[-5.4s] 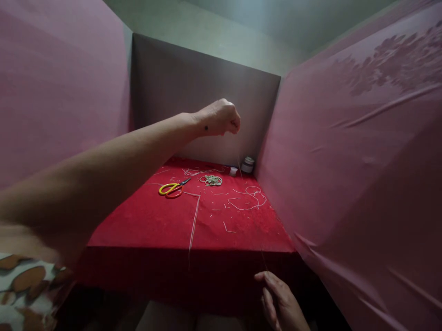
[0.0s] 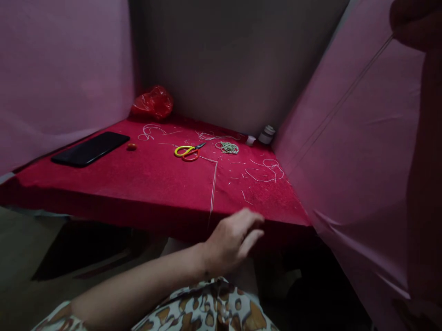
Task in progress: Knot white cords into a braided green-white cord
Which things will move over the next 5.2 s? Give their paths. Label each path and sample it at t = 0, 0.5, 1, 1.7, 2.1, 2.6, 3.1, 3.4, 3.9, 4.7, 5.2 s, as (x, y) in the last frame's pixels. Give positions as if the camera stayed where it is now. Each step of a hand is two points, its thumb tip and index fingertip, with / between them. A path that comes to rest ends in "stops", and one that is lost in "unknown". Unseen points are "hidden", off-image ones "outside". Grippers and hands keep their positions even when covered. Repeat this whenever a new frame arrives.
long thin off-white cord: hidden (346, 113) (335, 123) (261, 146) (248, 148) (252, 145) (277, 146) (286, 145) (287, 142) (251, 153) (252, 152)
left hand: (260, 232)/(264, 224) (299, 180)/(300, 189) (295, 199)/(296, 208) (268, 134)/(259, 145) (253, 141)/(249, 147) (253, 141)/(249, 146) (267, 125)/(258, 132) (280, 120)/(271, 127) (288, 139)/(283, 143) (257, 146)/(253, 151) (229, 149)/(224, 153)

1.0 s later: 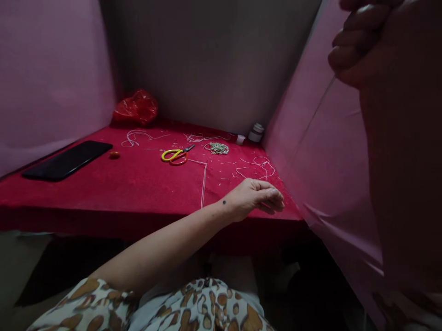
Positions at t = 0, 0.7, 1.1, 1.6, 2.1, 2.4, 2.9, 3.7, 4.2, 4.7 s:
long thin off-white cord: (312, 120) (245, 146) (233, 149) (236, 145) (260, 146) (269, 143) (268, 141) (236, 154) (238, 153) (215, 163)
left hand: (281, 196)/(283, 205) (250, 134)/(243, 145) (238, 142)/(234, 147) (237, 142)/(234, 147) (248, 125)/(240, 132) (258, 120)/(251, 127) (268, 137)/(264, 142) (241, 147)/(237, 152) (215, 151)/(211, 156) (205, 171)/(202, 173)

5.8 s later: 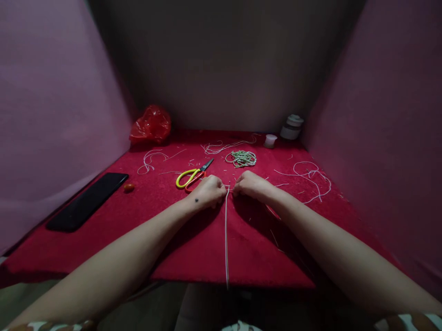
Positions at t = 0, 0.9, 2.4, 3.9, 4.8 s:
left hand: (225, 192)/(222, 200) (217, 188)/(210, 190) (232, 194)/(234, 191) (225, 190)/(225, 197) (227, 193)/(226, 198)
right hand: (236, 194)/(241, 192) (245, 194)/(252, 195) (237, 194)/(241, 198) (231, 191)/(230, 192) (233, 196)/(234, 198)

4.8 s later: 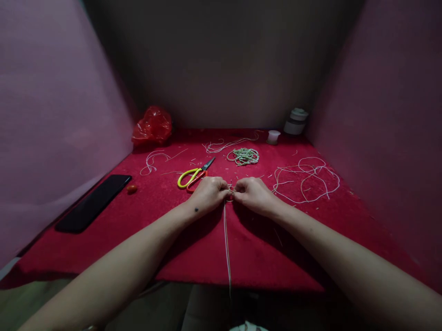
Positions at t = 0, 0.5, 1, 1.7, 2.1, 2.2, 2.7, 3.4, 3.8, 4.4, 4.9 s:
long thin off-white cord: (232, 191) (261, 178) (268, 187) (232, 192) (232, 193) (231, 193) (232, 192) (239, 192) (245, 182) (248, 182) (255, 178)
left hand: (229, 192)/(229, 197) (229, 193)/(229, 198) (229, 193)/(230, 196) (230, 191)/(230, 196) (229, 192)/(230, 196) (230, 193)/(231, 196) (231, 204)/(221, 208) (225, 202)/(222, 208) stops
right hand: (235, 195)/(236, 197) (302, 149)/(308, 160) (337, 137)/(331, 135) (233, 190)/(235, 197) (234, 192)/(237, 196) (233, 192)/(238, 196) (237, 191)/(239, 194) (245, 188)/(248, 191) (257, 181)/(260, 183) (268, 178)/(268, 182) (286, 157)/(281, 155)

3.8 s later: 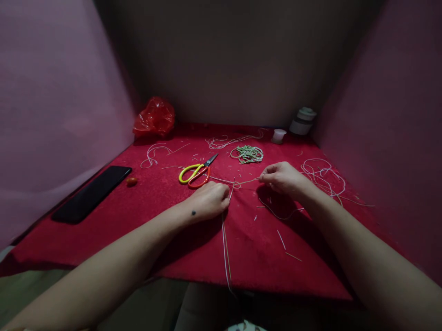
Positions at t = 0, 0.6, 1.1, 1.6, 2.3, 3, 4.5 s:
long thin off-white cord: (250, 181) (252, 180) (259, 177) (259, 177) (259, 177) (249, 180) (289, 227)
loosely looped white cord: (323, 179) (323, 179) (323, 179) (323, 179) (323, 167) (320, 171) (320, 171)
right hand: (261, 180)/(264, 182) (272, 178)/(272, 182) (293, 157)/(288, 155) (315, 212)/(312, 216) (305, 180)/(291, 175) (267, 177)/(263, 177) unknown

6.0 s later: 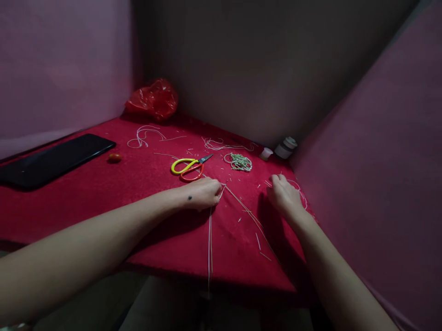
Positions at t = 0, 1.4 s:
long thin off-white cord: (251, 217) (232, 189)
left hand: (217, 199)/(213, 205) (222, 187)/(222, 192)
right hand: (267, 188)/(264, 186) (232, 186)/(232, 189)

